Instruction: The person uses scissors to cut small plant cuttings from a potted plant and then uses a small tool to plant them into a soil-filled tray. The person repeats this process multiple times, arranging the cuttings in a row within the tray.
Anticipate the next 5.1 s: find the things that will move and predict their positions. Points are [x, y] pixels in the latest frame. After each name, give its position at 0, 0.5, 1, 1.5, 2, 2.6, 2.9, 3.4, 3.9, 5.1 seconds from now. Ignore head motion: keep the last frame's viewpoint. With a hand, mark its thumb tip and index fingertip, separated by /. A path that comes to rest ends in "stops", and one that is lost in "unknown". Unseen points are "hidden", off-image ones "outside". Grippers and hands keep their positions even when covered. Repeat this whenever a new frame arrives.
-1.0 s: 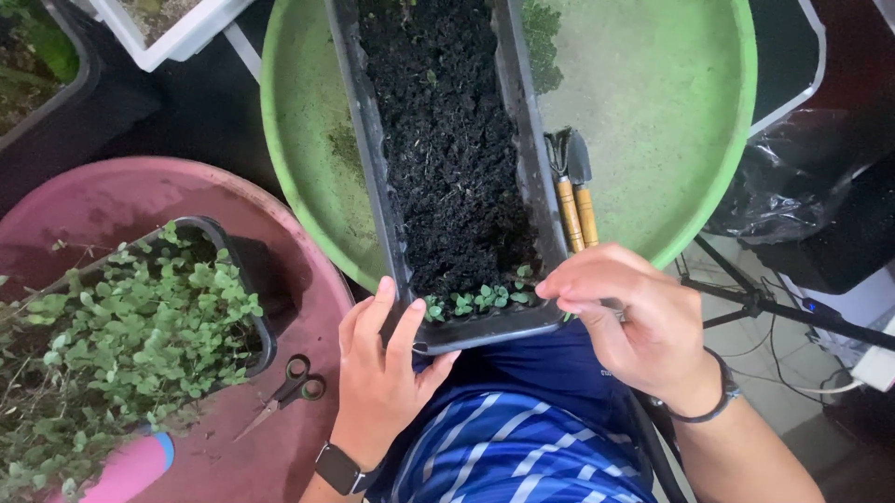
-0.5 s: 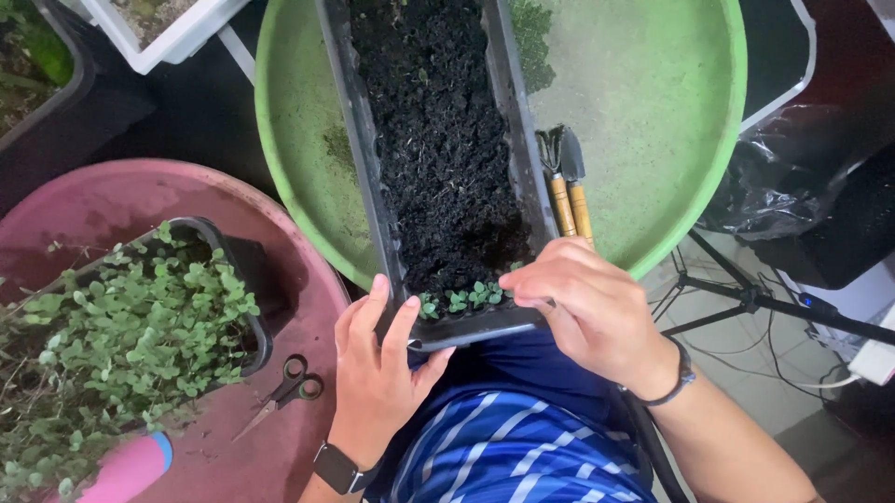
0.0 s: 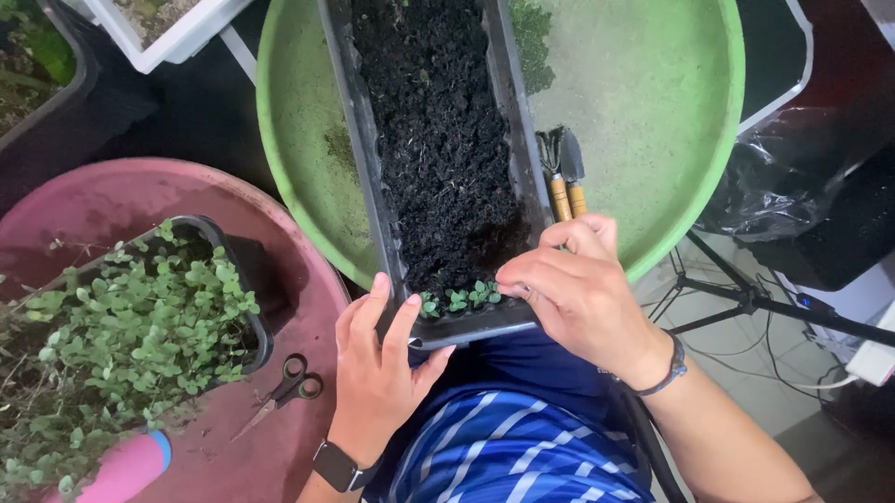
left hand: [449, 346]/[413, 300] [450, 343]/[410, 299] [448, 341]/[411, 298] [457, 344]/[413, 300] [459, 348]/[414, 303] [457, 349]/[405, 312] [447, 353]/[404, 310] [436, 346]/[403, 305] [435, 348]/[407, 306] [432, 335]/[410, 300]
right hand: [505, 278]/[504, 288] [486, 286]/[520, 283] [483, 293]/[511, 288] [480, 296]/[503, 291] [496, 276]/[489, 287] [509, 273]/[496, 291] stops

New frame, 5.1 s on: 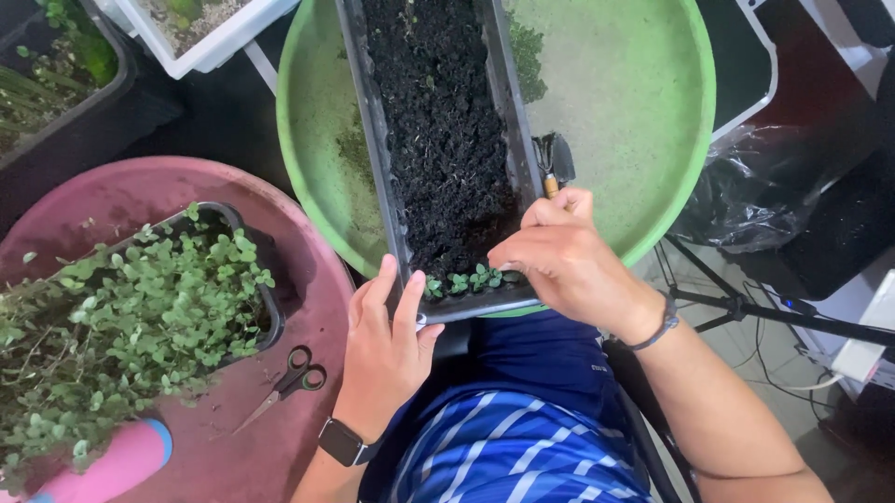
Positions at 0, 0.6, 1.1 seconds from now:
small green plant cutting: [509, 275] [514, 272] [521, 249]
right hand: [508, 244]/[492, 270] [512, 252]/[506, 262] [545, 248]/[536, 257]

